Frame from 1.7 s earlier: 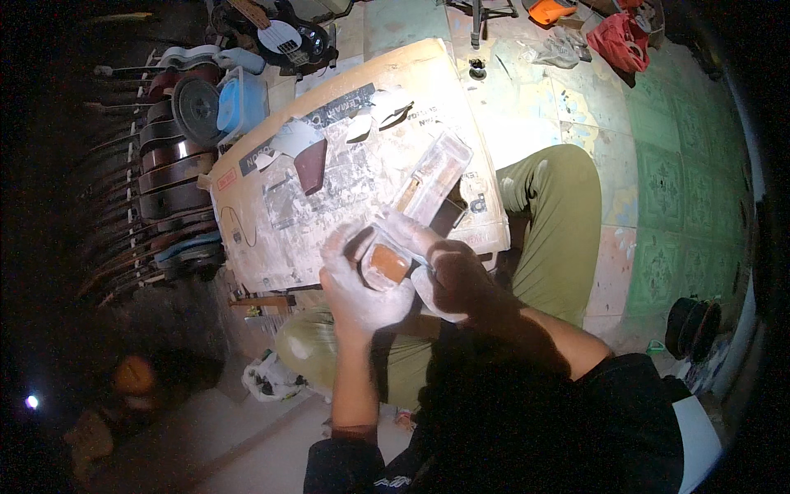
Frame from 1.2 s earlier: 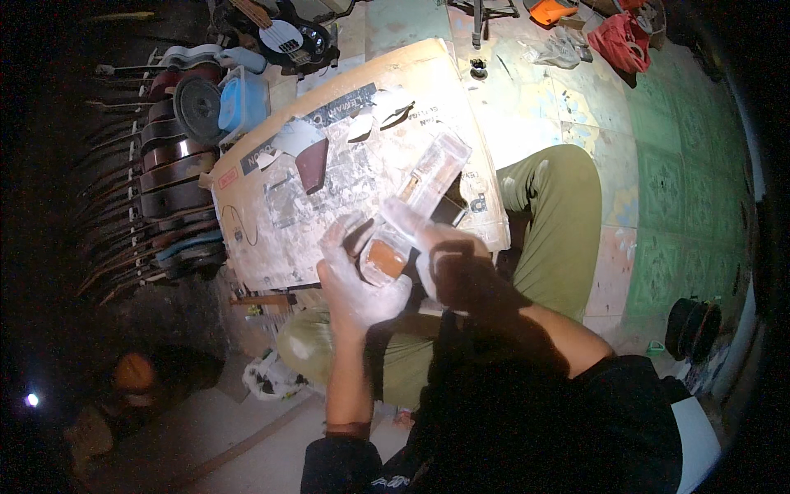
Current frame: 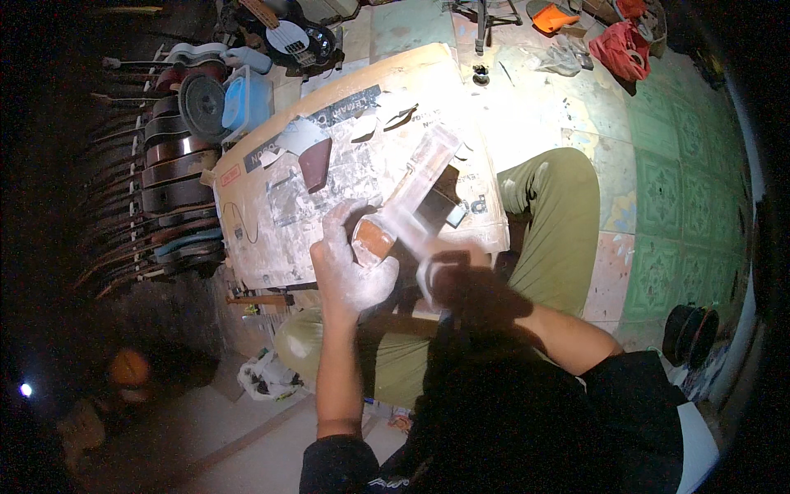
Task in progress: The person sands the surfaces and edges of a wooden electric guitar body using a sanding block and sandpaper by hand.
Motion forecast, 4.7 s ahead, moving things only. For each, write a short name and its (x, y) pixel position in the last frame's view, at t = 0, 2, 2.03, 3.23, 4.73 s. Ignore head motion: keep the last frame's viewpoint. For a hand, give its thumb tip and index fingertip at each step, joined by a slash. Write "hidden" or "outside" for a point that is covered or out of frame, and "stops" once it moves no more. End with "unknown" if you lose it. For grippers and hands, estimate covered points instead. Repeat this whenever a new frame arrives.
wooden electric guitar body: (410, 195) (388, 179) (391, 179) (407, 188) (416, 190)
sanding block wrapped in gray sandpaper: (407, 232) (422, 192) (425, 193) (404, 219) (425, 219)
left hand: (379, 255)/(354, 204) (352, 233)/(344, 195) (356, 235)/(346, 197) (399, 230)/(359, 209) (409, 235)/(374, 208)
right hand: (421, 257)/(412, 231) (439, 231)/(416, 198) (435, 232)/(414, 198) (440, 242)/(410, 220) (453, 235)/(424, 211)

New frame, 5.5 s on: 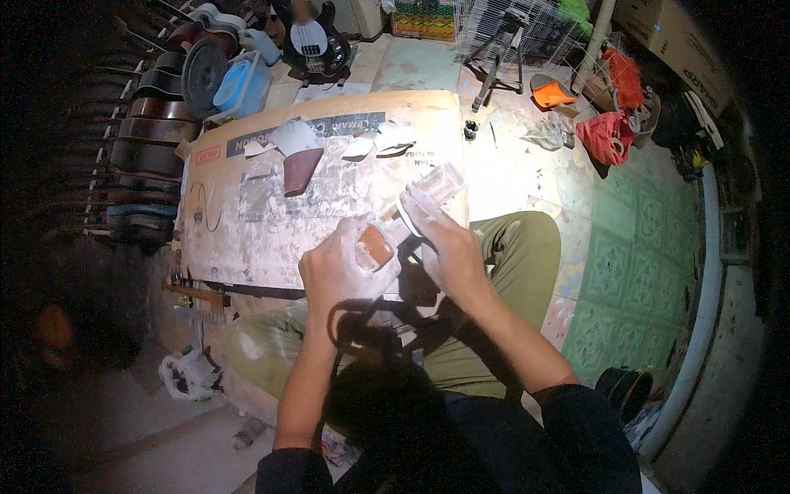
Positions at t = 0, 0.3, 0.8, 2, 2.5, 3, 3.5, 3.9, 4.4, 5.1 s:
wooden electric guitar body: (407, 215) (405, 213) (404, 214) (407, 216) (391, 212) (404, 217) (404, 220) (404, 218) (405, 216) (393, 215)
sanding block wrapped in gray sandpaper: (412, 215) (397, 230) (382, 231) (386, 236) (438, 247) (400, 243) (405, 245) (403, 246) (527, 172) (426, 220)
left hand: (392, 254)/(361, 226) (392, 255)/(361, 227) (391, 257)/(353, 234) (381, 256)/(341, 233) (369, 249)/(330, 229) (388, 254)/(348, 235) (388, 255)/(347, 237) (391, 256)/(348, 236) (382, 256)/(343, 239) (375, 261)/(333, 239)
right hand: (422, 259)/(399, 222) (420, 266)/(395, 224) (405, 274)/(383, 233) (403, 280)/(385, 225) (428, 288)/(425, 233) (422, 271)/(396, 235) (419, 272)/(397, 240) (426, 272)/(404, 239) (521, 203)/(523, 154) (432, 270)/(419, 224)

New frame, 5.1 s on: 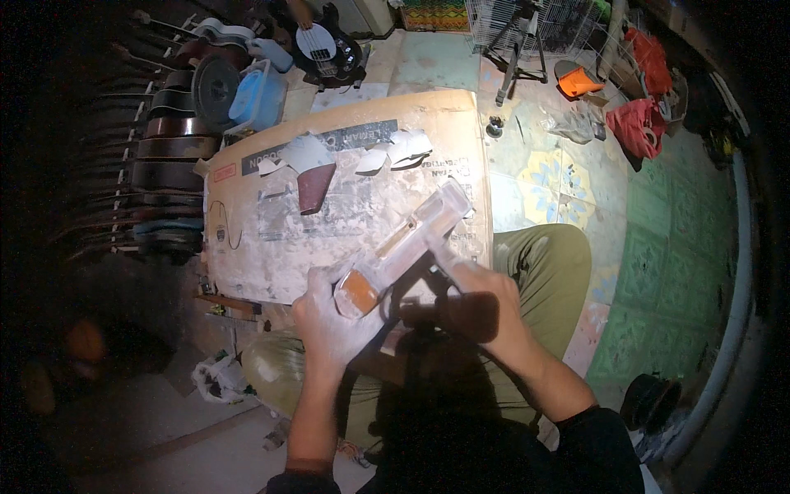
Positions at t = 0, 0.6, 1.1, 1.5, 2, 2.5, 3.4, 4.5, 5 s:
wooden electric guitar body: (402, 245) (371, 208) (366, 203) (346, 209) (368, 202) (362, 210) (365, 222) (389, 229) (387, 238)
sanding block wrapped in gray sandpaper: (438, 249) (432, 278) (437, 256) (373, 161) (331, 188) (360, 188) (392, 188) (492, 210) (412, 257)
left hand: (384, 293)/(338, 273) (335, 201)/(299, 169) (330, 192)/(291, 158) (337, 199)/(297, 158) (336, 200)/(295, 169) (335, 217)/(296, 174) (356, 241)/(315, 196) (359, 231)/(338, 201) (325, 215)/(331, 211)
right hand: (444, 303)/(430, 254) (448, 285)/(442, 276) (444, 266)/(430, 240) (376, 198)/(359, 163) (335, 220)/(321, 180) (348, 231)/(338, 174) (393, 225)/(370, 187) (486, 231)/(484, 205) (414, 291)/(410, 248)

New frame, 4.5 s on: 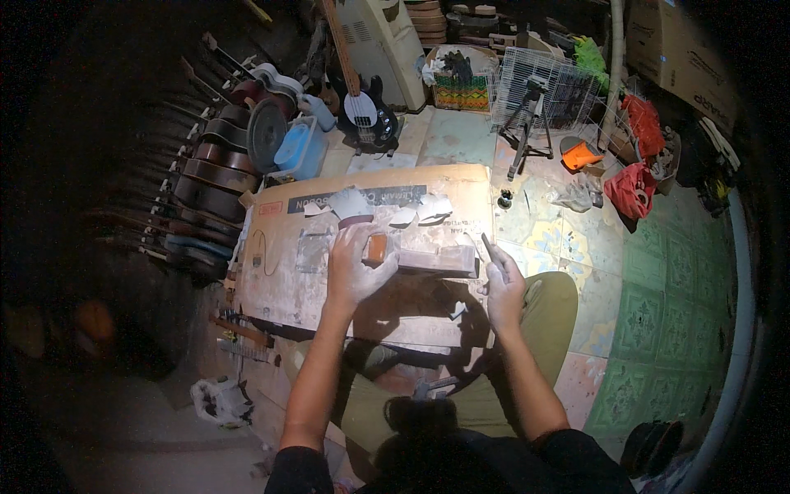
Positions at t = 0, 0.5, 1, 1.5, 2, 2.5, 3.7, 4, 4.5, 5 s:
sanding block wrapped in gray sandpaper: (492, 253) (432, 278) (390, 261) (389, 252) (386, 254) (389, 253) (386, 241) (388, 256) (385, 263) (397, 272)
left hand: (395, 257)/(383, 233) (373, 241)/(376, 241) (365, 242)/(370, 245) (369, 245)/(367, 247) (371, 244)/(369, 243) (364, 240)/(370, 241) (370, 239)/(370, 238) (371, 243)/(366, 242) (367, 240)/(363, 243) (361, 237)/(363, 238)
right hand: (488, 268)/(487, 250) (433, 304)/(431, 272) (393, 297)/(390, 256) (391, 291)/(393, 245) (387, 290)/(387, 247) (393, 291)/(394, 245) (383, 280)/(388, 233) (387, 288)/(384, 240) (378, 286)/(386, 239) (401, 308)/(395, 258)

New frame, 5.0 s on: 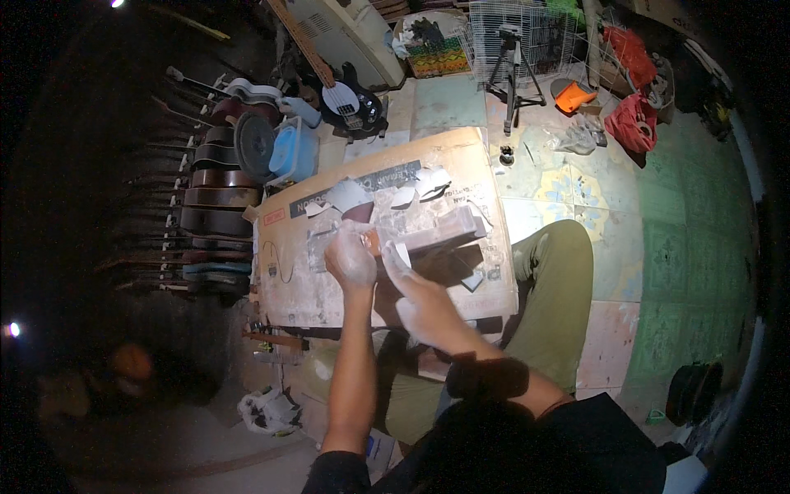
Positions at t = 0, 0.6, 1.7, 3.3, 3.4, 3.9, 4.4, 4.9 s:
wooden electric guitar body: (417, 236) (418, 232) (418, 232) (429, 227) (428, 232) stops
sanding block wrapped in gray sandpaper: (397, 257) (403, 191) (394, 184) (422, 198) (399, 211) (390, 213) (391, 226) (390, 225)
left hand: (357, 228)/(360, 228) (381, 204)/(378, 201) (371, 196)/(370, 186) (406, 233)/(374, 207) (398, 231)/(377, 217) (391, 227)/(381, 223) stops
right hand: (409, 292)/(392, 243) (452, 224)/(450, 220) (392, 220)/(390, 165) (412, 209)/(421, 176) (401, 228)/(403, 194) (397, 236)/(391, 205) (394, 239)/(393, 212) (396, 240)/(393, 211)

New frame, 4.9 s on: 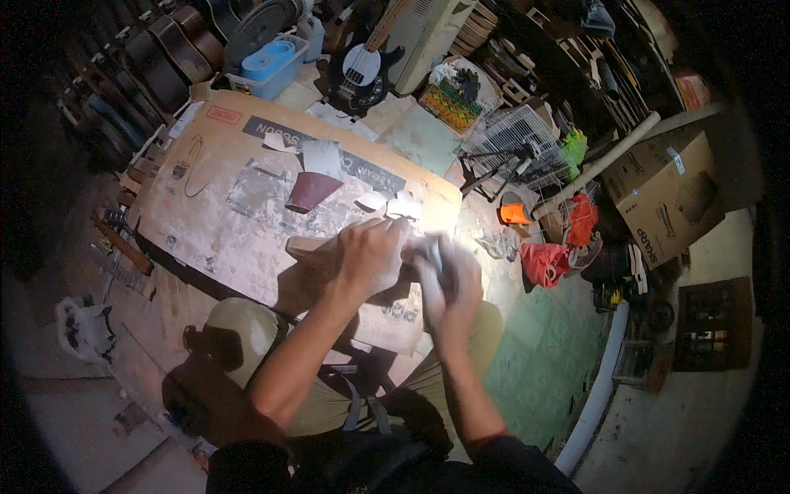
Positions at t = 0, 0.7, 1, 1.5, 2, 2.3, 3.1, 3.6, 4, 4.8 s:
sanding block wrapped in gray sandpaper: (431, 252) (430, 262) (434, 251) (430, 249) (431, 254) (439, 231) (433, 271) (435, 258) (435, 229) (441, 220)
left hand: (402, 241)/(402, 236) (401, 240)/(405, 231) (404, 238)/(404, 230) (407, 233)/(401, 227) (407, 236)/(403, 230) (406, 255)/(400, 237) (406, 239)/(406, 228) (410, 235)/(406, 224) (407, 231)/(403, 219) (407, 233)/(405, 226)
right hand: (425, 267)/(445, 245) (422, 266)/(443, 241) (424, 260)/(444, 235) (423, 260)/(443, 235) (423, 260)/(444, 238) (428, 246)/(449, 222) (415, 273)/(438, 253) (423, 260)/(446, 238) (424, 241)/(443, 215) (426, 247)/(446, 222)

